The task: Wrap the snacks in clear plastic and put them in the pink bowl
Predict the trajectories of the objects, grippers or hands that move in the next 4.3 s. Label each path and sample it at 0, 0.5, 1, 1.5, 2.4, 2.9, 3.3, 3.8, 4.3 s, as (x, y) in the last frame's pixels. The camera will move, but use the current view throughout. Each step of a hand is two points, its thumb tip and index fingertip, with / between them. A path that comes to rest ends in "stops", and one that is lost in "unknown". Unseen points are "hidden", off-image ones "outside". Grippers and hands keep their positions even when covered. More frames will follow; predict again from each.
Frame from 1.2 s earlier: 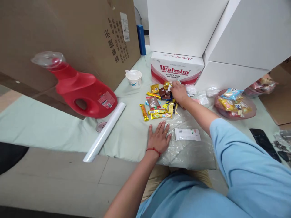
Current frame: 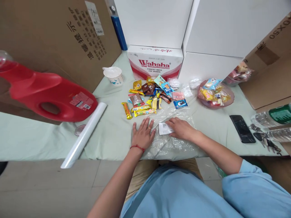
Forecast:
white snack packet: (167, 128) (176, 123) (166, 127) (170, 127) (167, 126) (171, 126) stops
clear plastic wrap sheet: (170, 137) (170, 137) (170, 137) (170, 137) (170, 137) (169, 136) (169, 135) (167, 123) (164, 122)
right hand: (171, 135)/(166, 124) (179, 129)/(174, 119) (170, 133)/(163, 122) (185, 132)/(181, 129) (171, 133)/(167, 123) (187, 143)/(184, 134) (193, 141)/(189, 142) (186, 114)/(184, 113) (166, 113)/(165, 109)

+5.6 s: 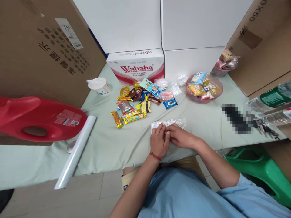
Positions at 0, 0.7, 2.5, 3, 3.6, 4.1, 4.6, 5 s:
white snack packet: (163, 126) (158, 126) hidden (203, 80) (213, 89) stops
clear plastic wrap sheet: (169, 124) (160, 126) hidden (203, 80) (213, 89) stops
clear plastic wrap sheet: (176, 90) (176, 90) (176, 90) (176, 90) (176, 89) (181, 91) (167, 133) (164, 137)
left hand: (168, 132)/(168, 125) (170, 136)/(169, 126) (144, 141)/(146, 140) (143, 142)/(146, 140) (143, 142)/(146, 140) (142, 142)/(146, 140) (155, 136)/(160, 140) (160, 140)/(160, 142)
right hand: (168, 138)/(165, 138) (167, 120)/(167, 121) unknown

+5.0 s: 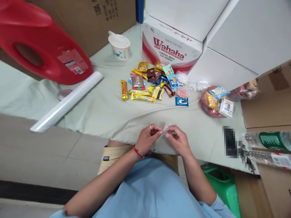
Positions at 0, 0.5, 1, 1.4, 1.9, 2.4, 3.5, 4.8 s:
clear plastic wrap sheet: (165, 130) (165, 133) (161, 131) (161, 130) (161, 130) (156, 134) (155, 129) (164, 126)
left hand: (163, 131)/(160, 132) (156, 128)/(155, 130) (154, 130)/(151, 132) (157, 132)/(152, 132) (153, 132)/(148, 132) (150, 127)/(146, 131) (146, 123)/(145, 127) (156, 125)/(153, 121)
right hand: (167, 133)/(167, 132) (171, 137)/(173, 139) (171, 136)/(173, 139) (173, 135)/(174, 138) (176, 130)/(176, 125) (167, 133)/(162, 132) (170, 131)/(170, 127) (172, 128)/(170, 128)

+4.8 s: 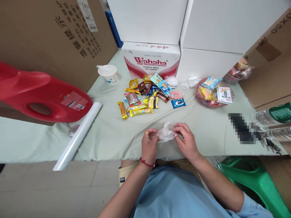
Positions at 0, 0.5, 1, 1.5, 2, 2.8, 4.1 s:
clear plastic wrap sheet: (166, 133) (162, 134) (161, 128) (163, 137) (162, 135) (164, 140) (165, 135)
left hand: (159, 134)/(156, 131) (151, 131)/(150, 132) (139, 127)/(135, 130) (138, 129)/(128, 124) (153, 142)/(157, 140) (165, 131)/(164, 134) (164, 133)/(163, 136)
right hand: (174, 132)/(172, 132) (172, 141)/(173, 133) (185, 129)/(186, 130) (197, 128)/(195, 129) (172, 128)/(172, 127) (174, 137)/(166, 136) (168, 131)/(169, 133)

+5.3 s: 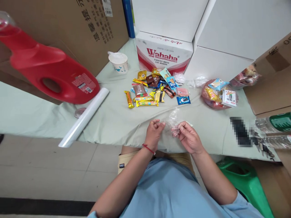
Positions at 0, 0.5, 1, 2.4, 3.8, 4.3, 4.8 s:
clear plastic wrap sheet: (174, 122) (173, 124) (171, 123) (162, 135) (197, 125) (188, 117) (165, 120)
left hand: (165, 122)/(159, 121) (167, 122)/(164, 127) (158, 116)/(158, 124) (150, 119)/(147, 123) (182, 124)/(180, 124) (207, 121)/(211, 115) (146, 116)/(147, 113)
right hand: (181, 127)/(180, 129) (190, 122)/(190, 125) (186, 123)/(188, 124) (175, 121)/(174, 121) (189, 115)/(187, 118) unknown

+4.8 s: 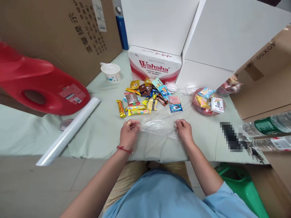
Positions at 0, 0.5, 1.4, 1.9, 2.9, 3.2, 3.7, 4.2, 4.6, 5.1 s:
clear plastic wrap sheet: (158, 128) (155, 131) (164, 137) (164, 137) (164, 141) stops
pale yellow snack packet with dark stripe: (152, 105) (152, 105) (152, 105) (152, 105) (152, 105) (152, 105) (152, 105) (152, 105) (152, 104) (160, 97)
left hand: (138, 125)/(139, 122) (134, 123)/(137, 122) (144, 118)/(142, 120) (144, 123)/(143, 119) (146, 133)/(144, 122) (145, 133)/(144, 122) (145, 132)/(148, 123) stops
right hand: (177, 120)/(175, 124) (173, 121)/(172, 124) (183, 126)/(182, 129) (184, 124)/(183, 128) (182, 137)/(178, 129) (194, 170)/(188, 159) (186, 149)/(181, 138) (177, 118)/(171, 118) (153, 107)/(150, 107) (160, 97)/(165, 94)

